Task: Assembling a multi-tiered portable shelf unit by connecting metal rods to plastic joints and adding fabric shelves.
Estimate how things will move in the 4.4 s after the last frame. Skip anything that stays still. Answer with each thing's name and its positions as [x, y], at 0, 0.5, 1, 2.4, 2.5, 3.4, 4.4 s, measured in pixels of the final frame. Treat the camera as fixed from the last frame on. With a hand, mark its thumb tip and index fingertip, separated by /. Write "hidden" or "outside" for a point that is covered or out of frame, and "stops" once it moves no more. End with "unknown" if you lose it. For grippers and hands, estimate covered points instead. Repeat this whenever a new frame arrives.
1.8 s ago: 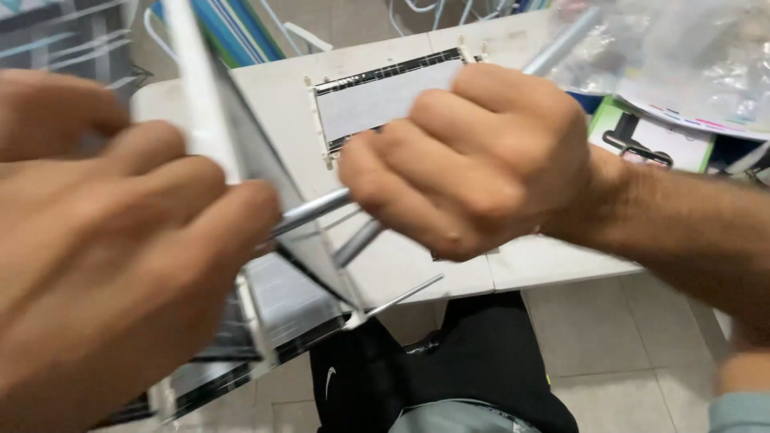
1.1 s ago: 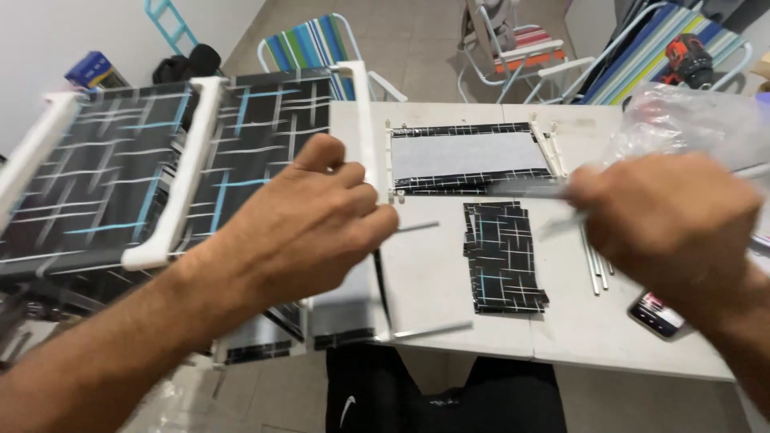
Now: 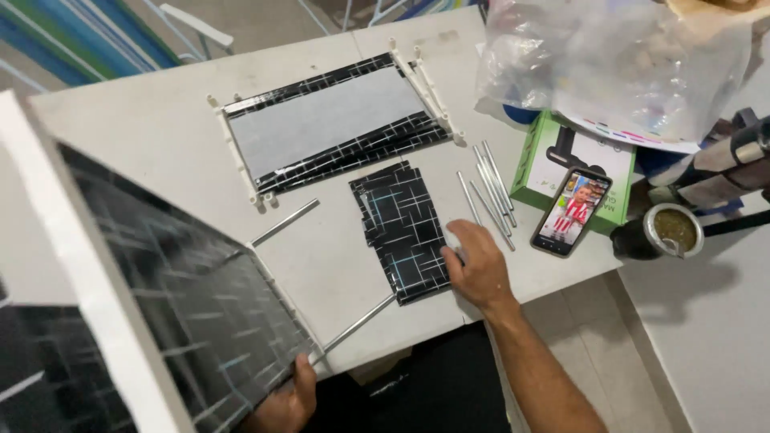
black fabric shelf unit with white frame: [120, 313] outside [42, 408] [34, 403] [35, 401] [56, 411] outside
fabric shelf tier with white end brackets: [168, 295] [214, 326] [272, 294] [179, 277] [180, 276] [202, 298] outside
black patterned fabric side panel: outside outside [45, 156] outside outside [14, 248] outside
short metal rod: [360, 322] [336, 384] outside outside outside [486, 244] [495, 249]
short metal rod: [285, 223] [275, 304] [357, 390] [314, 349] [312, 348] [348, 389] [321, 416]
left hand: [301, 369]/[290, 357] [290, 394]/[265, 399] outside outside outside outside outside
right hand: [441, 251]/[445, 229] [348, 356]/[353, 346] outside outside/[377, 419] outside/[377, 419] [473, 246]/[473, 232] [357, 395]/[348, 395]

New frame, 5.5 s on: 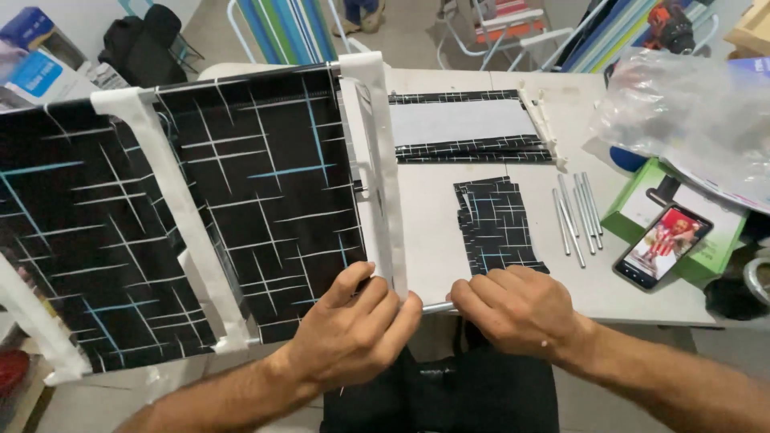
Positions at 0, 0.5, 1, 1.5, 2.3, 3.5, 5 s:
black fabric shelf unit with white frame: [186, 223] [194, 212] [204, 210] [206, 209] [206, 216] [264, 198] [233, 205]
fabric shelf tier with white end brackets: [375, 186] [387, 184] [394, 194] [395, 191] [396, 193] [389, 183] [415, 173]
short metal rod: [443, 307] [451, 310] [449, 315] [452, 317] [458, 318] [576, 211] hidden
left hand: [405, 303]/[405, 298] [410, 305]/[408, 302] [412, 304]/[410, 304] [414, 303]/[414, 302] [418, 312]/[413, 308] [403, 319]/[405, 309] [399, 312]/[386, 316]
right hand: [466, 293]/[473, 302] [455, 314]/[471, 299] [456, 320]/[475, 314] [467, 323]/[476, 319] [489, 320]/[481, 312] [559, 240]/[568, 223] [411, 318]/[407, 298]

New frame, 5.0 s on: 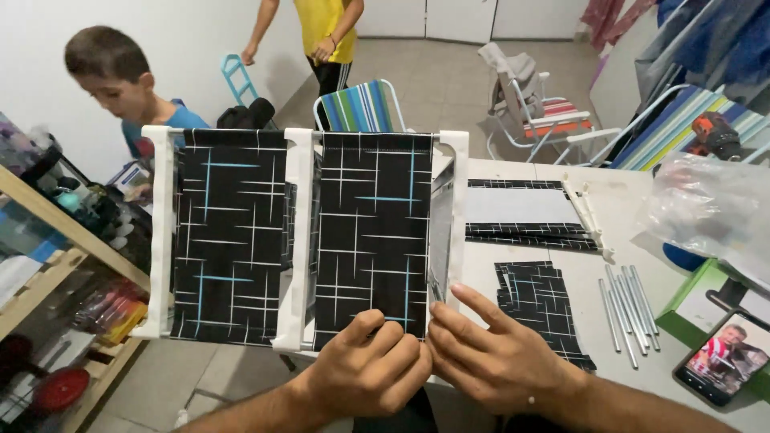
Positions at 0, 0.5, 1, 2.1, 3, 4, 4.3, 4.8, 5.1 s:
black fabric shelf unit with white frame: [301, 238] [304, 242] [296, 250] [332, 259] [341, 268] [345, 286] [330, 299] [369, 263] [417, 218]
fabric shelf tier with white end brackets: [448, 229] [451, 228] [451, 240] [429, 253] [430, 261] [425, 267] [430, 281] [459, 228] [487, 176]
black patterned fabric side panel: hidden hidden hidden [381, 198] [380, 200] [381, 202] [363, 219] [388, 200] [420, 174]
left hand: [423, 348]/[411, 355] [422, 360]/[406, 367] [421, 365]/[403, 376] [396, 409]/[376, 399] [409, 425]/[374, 424] [330, 225]/[331, 188] [315, 210]/[307, 205] unknown
right hand: [433, 358]/[432, 342] [430, 365]/[432, 352] [431, 374]/[444, 327] [414, 404]/[424, 399] [413, 416]/[428, 412] [431, 339]/[427, 311] [440, 369]/[430, 332] [449, 305]/[477, 246] [419, 257]/[414, 215]

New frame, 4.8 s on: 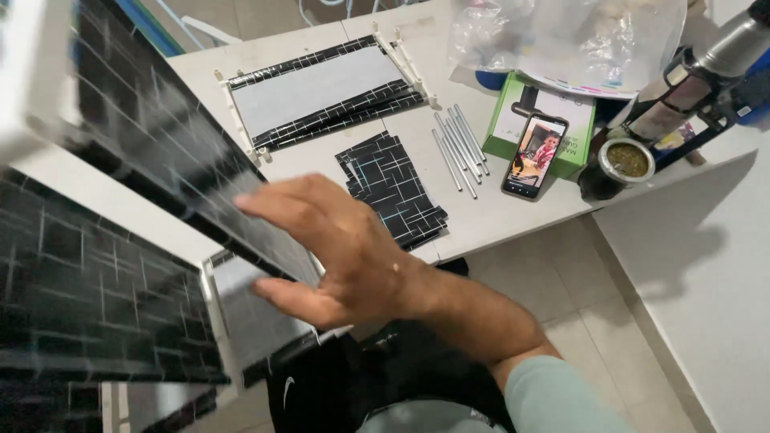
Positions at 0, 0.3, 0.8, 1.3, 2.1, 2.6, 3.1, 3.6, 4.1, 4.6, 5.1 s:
black fabric shelf unit with white frame: [142, 267] [111, 214] outside outside outside outside [19, 315] [15, 317] [34, 312] [29, 317] [13, 293]
fabric shelf tier with white end brackets: [232, 172] [198, 94] [105, 113] [108, 118] [267, 172] [161, 204] [186, 218] [173, 214] [196, 209] [241, 226] [282, 263]
black patterned fabric side panel: [113, 169] [59, 139] outside outside [16, 194] [148, 405] [223, 420] [240, 420] [250, 417] [242, 406] [225, 380]
right hand: [259, 280]/[246, 201] [140, 276]/[114, 204] [131, 287]/[164, 266] [161, 248]/[195, 265] outside/[143, 6] [188, 380]/[206, 351] [220, 397]/[228, 380] [214, 397]/[239, 366] [228, 396]/[255, 371] [255, 369]/[236, 346] [416, 295]/[417, 302]

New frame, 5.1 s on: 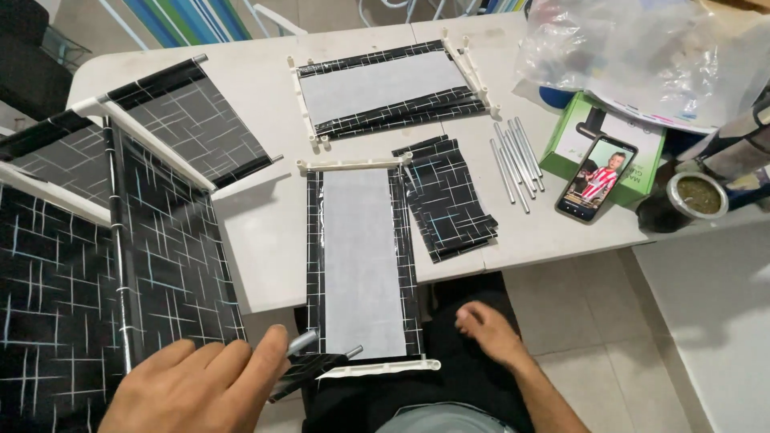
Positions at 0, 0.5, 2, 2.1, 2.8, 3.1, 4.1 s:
black fabric shelf unit with white frame: [132, 259] [114, 256] [219, 192] [218, 197] [315, 125] [307, 138] [331, 125]
fabric shelf tier with white end brackets: [362, 265] [378, 179] [405, 68] stops
black patterned fabric side panel: [301, 370] [281, 382] [360, 263] [356, 269] [423, 212] [420, 232] [428, 207]
left hand: [290, 375]/[274, 339] [254, 379]/[242, 339] [265, 298]/[262, 302] [239, 298]/[255, 311] [326, 192]/[346, 207] [347, 174]/[347, 189] [356, 202]/[352, 210]
right hand: [459, 312]/[457, 318] [440, 277]/[444, 270] [389, 252]/[385, 258] [381, 261]/[384, 269] [438, 203]/[440, 218] [443, 201]/[424, 211] [455, 214]/[449, 211]

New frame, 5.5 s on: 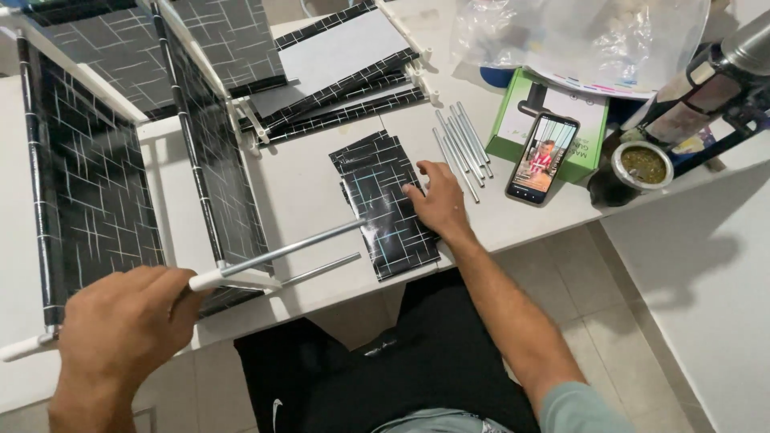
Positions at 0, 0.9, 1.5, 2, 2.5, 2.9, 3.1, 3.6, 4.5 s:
black fabric shelf unit with white frame: [162, 168] [168, 176] [168, 176] [168, 176] [168, 176] [168, 176] [168, 176] [168, 176] [180, 147]
black patterned fabric side panel: [391, 216] [385, 201] stops
green and white box: [550, 124] [550, 124] [555, 116] [545, 114] [515, 99] [497, 87] [497, 90] [494, 97] [494, 97]
black smartphone: [543, 158] [543, 158] [546, 153] [539, 152] [514, 136] [496, 126] stops
left hand: [205, 285]/[170, 305] [426, 361]/[412, 350] [519, 149]/[506, 123] [495, 128]/[492, 115] [470, 124]/[466, 108] [451, 117]/[446, 102] [455, 121]/[445, 100] [457, 304]/[457, 281] [236, 253]/[211, 242]
right hand: [405, 186]/[419, 163] [522, 228]/[526, 224] [560, 176]/[590, 179] [564, 165]/[586, 166] [542, 143]/[560, 142] [522, 136]/[544, 130] [521, 138]/[545, 130] [546, 146]/[552, 141] [284, 242]/[292, 198]

